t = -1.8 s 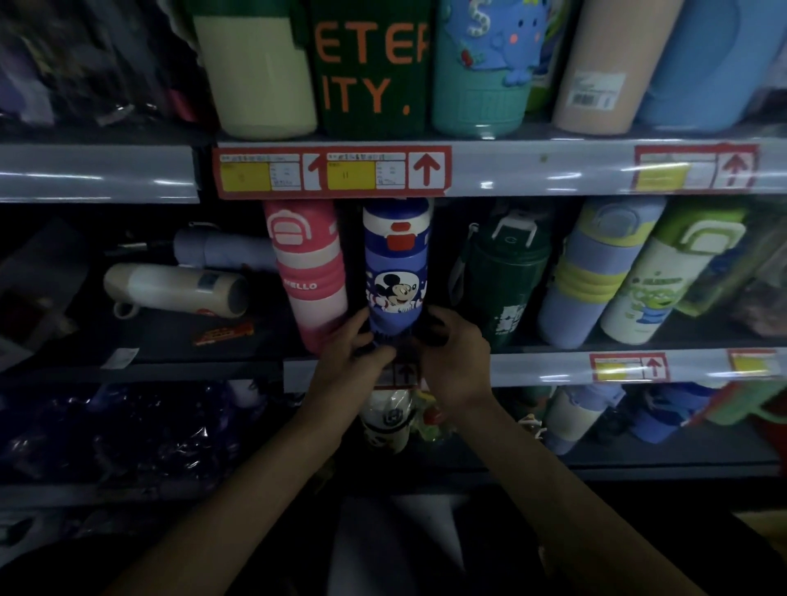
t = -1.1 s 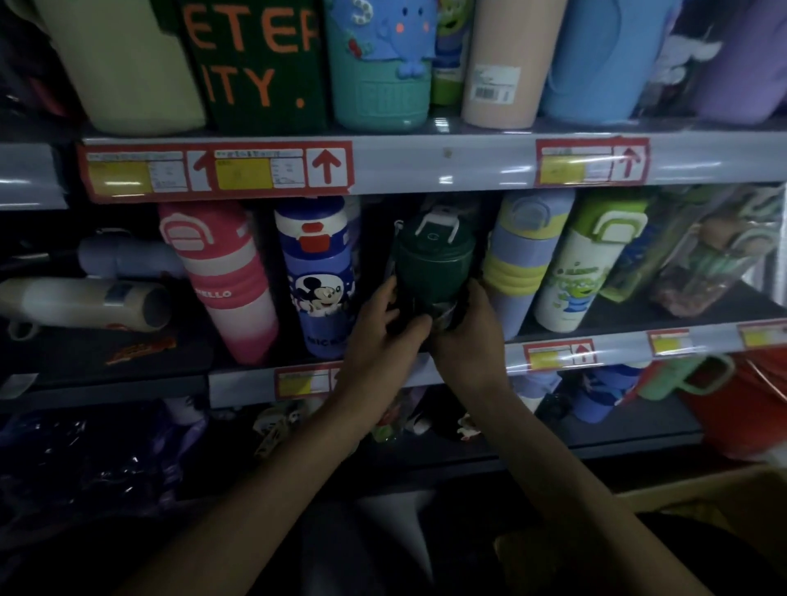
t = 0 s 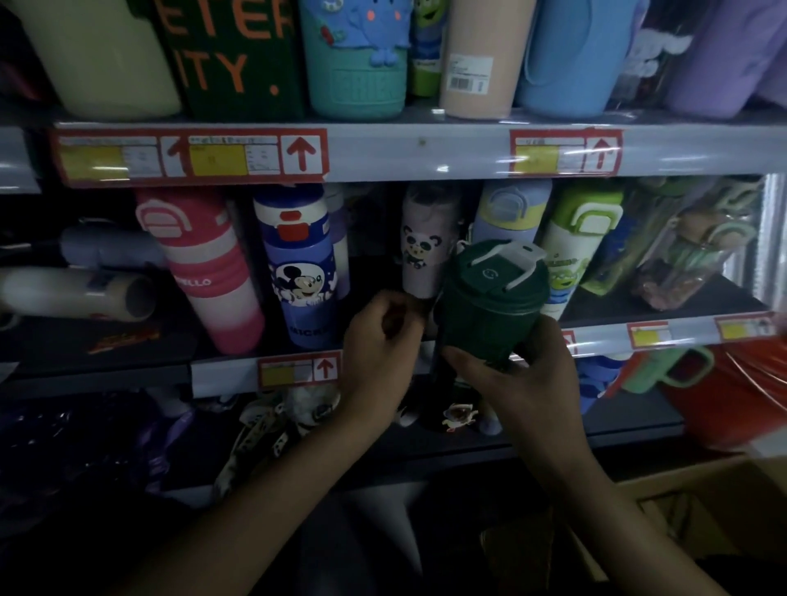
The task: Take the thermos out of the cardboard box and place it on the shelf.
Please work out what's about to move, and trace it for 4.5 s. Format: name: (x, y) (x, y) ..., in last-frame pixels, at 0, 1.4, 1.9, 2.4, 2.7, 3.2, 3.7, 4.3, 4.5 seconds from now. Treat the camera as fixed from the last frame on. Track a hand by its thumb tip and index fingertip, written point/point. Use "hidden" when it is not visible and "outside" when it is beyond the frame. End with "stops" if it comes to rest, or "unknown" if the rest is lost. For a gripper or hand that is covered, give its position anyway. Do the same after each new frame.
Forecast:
dark green tumbler with white latch: (489, 313) (539, 327) (530, 324) (535, 326) (526, 328) (483, 309) (444, 301) (393, 318) (398, 322)
pale pink panda thermos: (427, 243) (429, 237) (397, 239) (394, 237) (395, 238) (383, 219) stops
left hand: (414, 311)/(424, 309) (452, 260)/(408, 245) (414, 256)/(367, 239) (406, 254)/(362, 236) (416, 259)/(350, 236) (408, 311)/(424, 303) (408, 314)/(410, 297) (342, 275)/(397, 279) (347, 271)/(410, 283)
right hand: (448, 353)/(492, 315) (501, 366)/(533, 337) (491, 364)/(523, 336) (498, 369)/(528, 339) (488, 369)/(518, 337) (448, 359)/(477, 318) (412, 325)/(442, 304) (404, 356)/(433, 329) (397, 360)/(421, 321)

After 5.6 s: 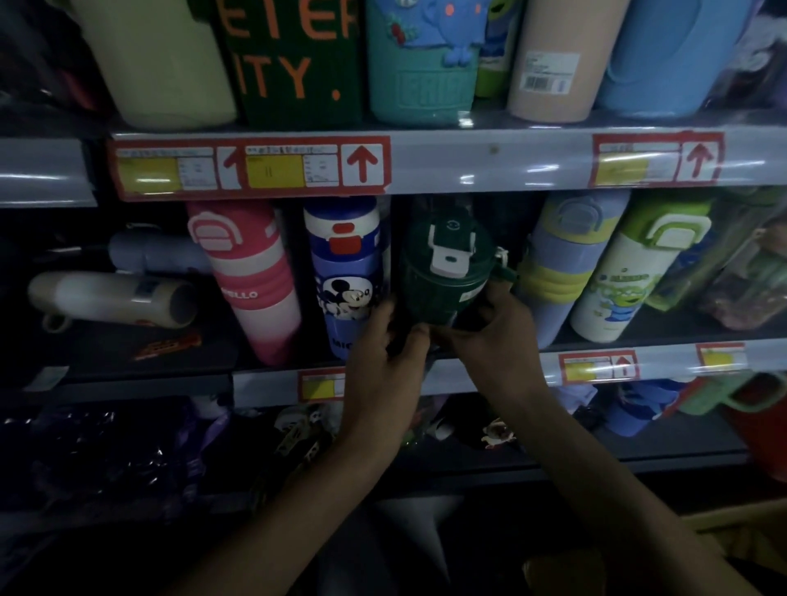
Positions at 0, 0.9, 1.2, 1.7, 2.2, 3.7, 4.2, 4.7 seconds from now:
lavender bottle with yellow bands: (563, 264) (563, 264) (563, 264) (563, 264) (576, 264) (730, 346) (733, 360) (747, 365)
black and green Cheers bottle: hidden hidden hidden hidden hidden (551, 250) (549, 250) (525, 252)
left hand: (424, 322)/(420, 288) (415, 335)/(405, 294) (417, 345)/(414, 313) (557, 317)/(549, 290) (580, 285)/(522, 242) (573, 280)/(532, 258) (572, 274)/(520, 250) (539, 275)/(493, 251)
right hand: (426, 321)/(453, 282) (421, 327)/(451, 290) (452, 355)/(462, 313) (555, 339)/(575, 297) (547, 322)/(565, 295) (642, 385)/(674, 345) (642, 402)/(669, 367) (657, 404)/(677, 372)

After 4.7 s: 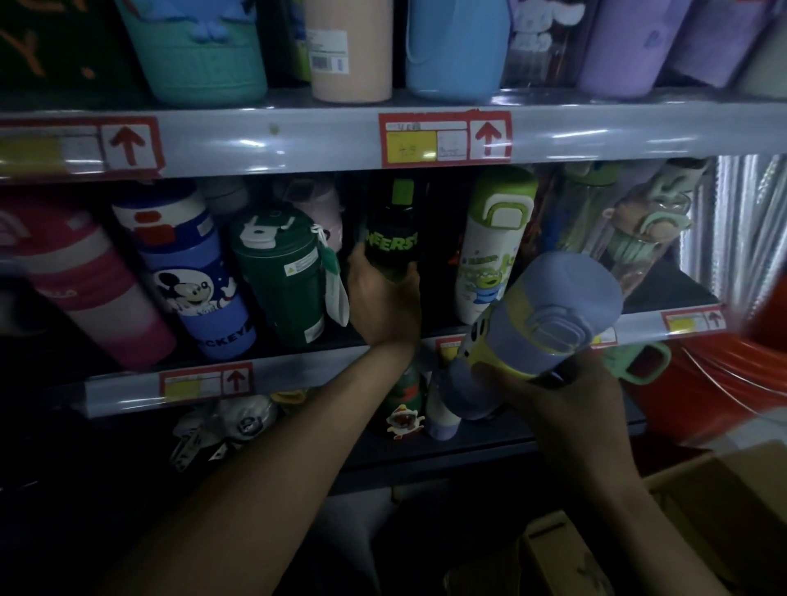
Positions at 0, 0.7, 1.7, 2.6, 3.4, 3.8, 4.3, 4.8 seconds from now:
lavender bottle with yellow bands: (529, 334) (520, 339) (474, 280) (382, 254) (373, 253) (372, 257) (370, 256) (366, 259)
left hand: (407, 261)/(364, 240) (405, 259)/(355, 243) (393, 310)/(405, 304) (357, 328)/(353, 295) (352, 321)/(347, 287) (359, 328)/(354, 289) (357, 331)/(362, 302) (458, 312)/(463, 277)
right hand: (483, 380)/(508, 347) (475, 384)/(500, 349) (433, 337)/(460, 290) (360, 292)/(397, 250) (353, 285)/(390, 258) (361, 312)/(388, 293) (389, 314)/(412, 291) (479, 296)/(499, 280)

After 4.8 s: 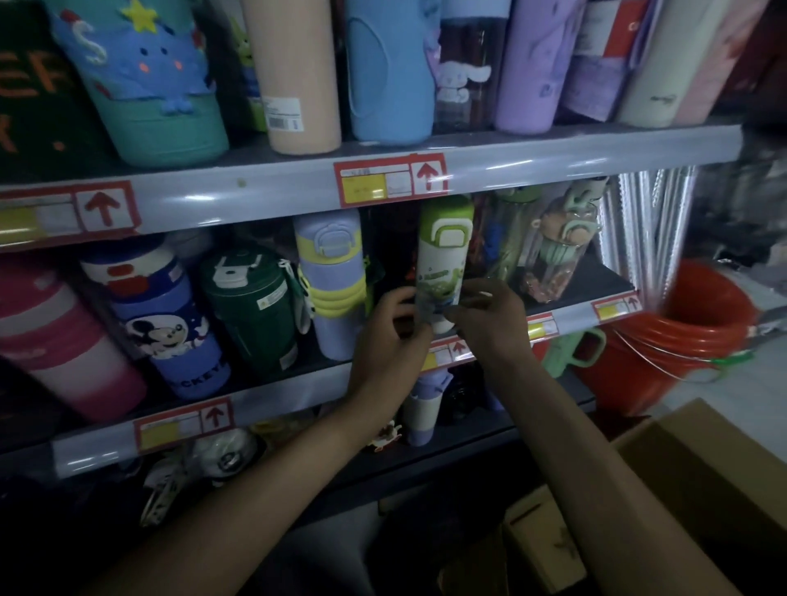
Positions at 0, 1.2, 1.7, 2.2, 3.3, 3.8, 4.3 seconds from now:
white alien thermos with green lid: (441, 262) (539, 273) (540, 276) (541, 279) (466, 261) (432, 260) (436, 259)
clear bottle with gray-green lid and band: hidden (446, 245) (447, 241) (421, 246) (415, 241) stops
left hand: (421, 323)/(422, 292) (448, 274)/(418, 256) (461, 265)/(420, 259) (432, 270)/(392, 261) (441, 318)/(427, 292) (430, 310)/(413, 298) (432, 311)/(419, 305)
right hand: (437, 307)/(453, 290) (489, 285)/(511, 286) unknown

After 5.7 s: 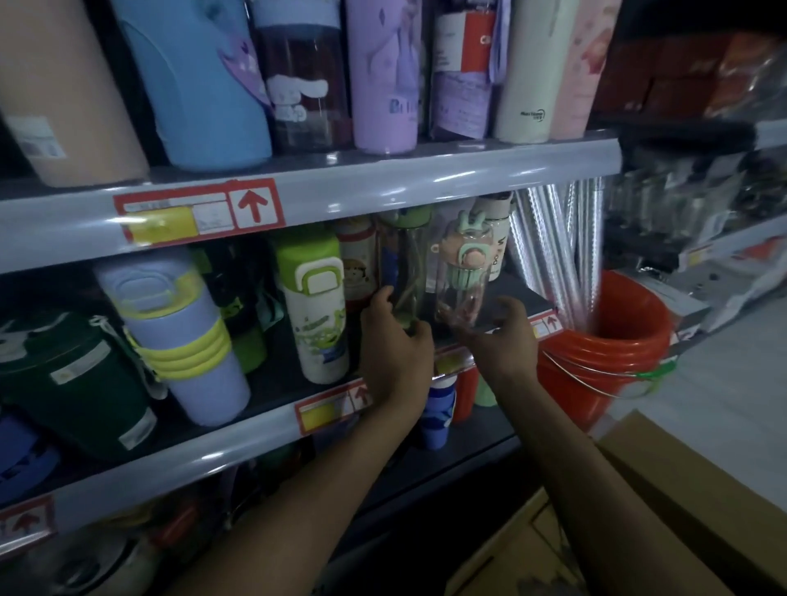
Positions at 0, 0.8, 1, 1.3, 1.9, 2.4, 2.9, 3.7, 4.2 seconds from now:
clear green bottle with blue print: (403, 264) (405, 258) (408, 259) (394, 262) (392, 261) (380, 262) (383, 264) (361, 262) (361, 262)
clear bottle with pink bunny-ear lid: (465, 273) (461, 267) (463, 268) (464, 269) (462, 269) (459, 271) (443, 277) (403, 288) (402, 286)
left hand: (414, 315)/(387, 282) (416, 299)/(366, 270) (421, 297)/(372, 276) (417, 299)/(361, 286) (407, 301)/(356, 291) (398, 295)/(343, 286) (418, 316)/(379, 292) (392, 337)/(372, 302) (396, 347)/(369, 303)
right hand: (453, 312)/(495, 298) (434, 300)/(467, 289) (437, 300)/(472, 291) (437, 305)/(472, 292) (439, 307)/(471, 295) (438, 309)/(469, 293) (422, 317)/(448, 299) (395, 340)/(410, 308) (386, 340)/(413, 306)

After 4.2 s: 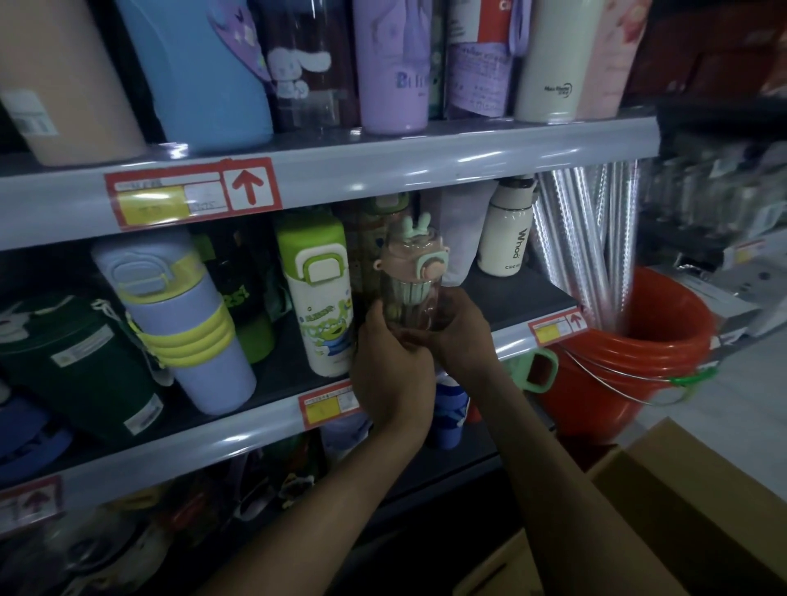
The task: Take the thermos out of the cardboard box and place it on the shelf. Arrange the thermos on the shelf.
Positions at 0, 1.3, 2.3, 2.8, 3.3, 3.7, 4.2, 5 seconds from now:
open cardboard box: (639, 528) (639, 528) (639, 528) (639, 528) outside outside outside outside
left hand: (404, 341)/(378, 295) (430, 402)/(407, 338) outside/(691, 558) outside outside outside outside outside
right hand: (394, 334)/(425, 299) (471, 413)/(495, 348) outside outside outside outside outside outside

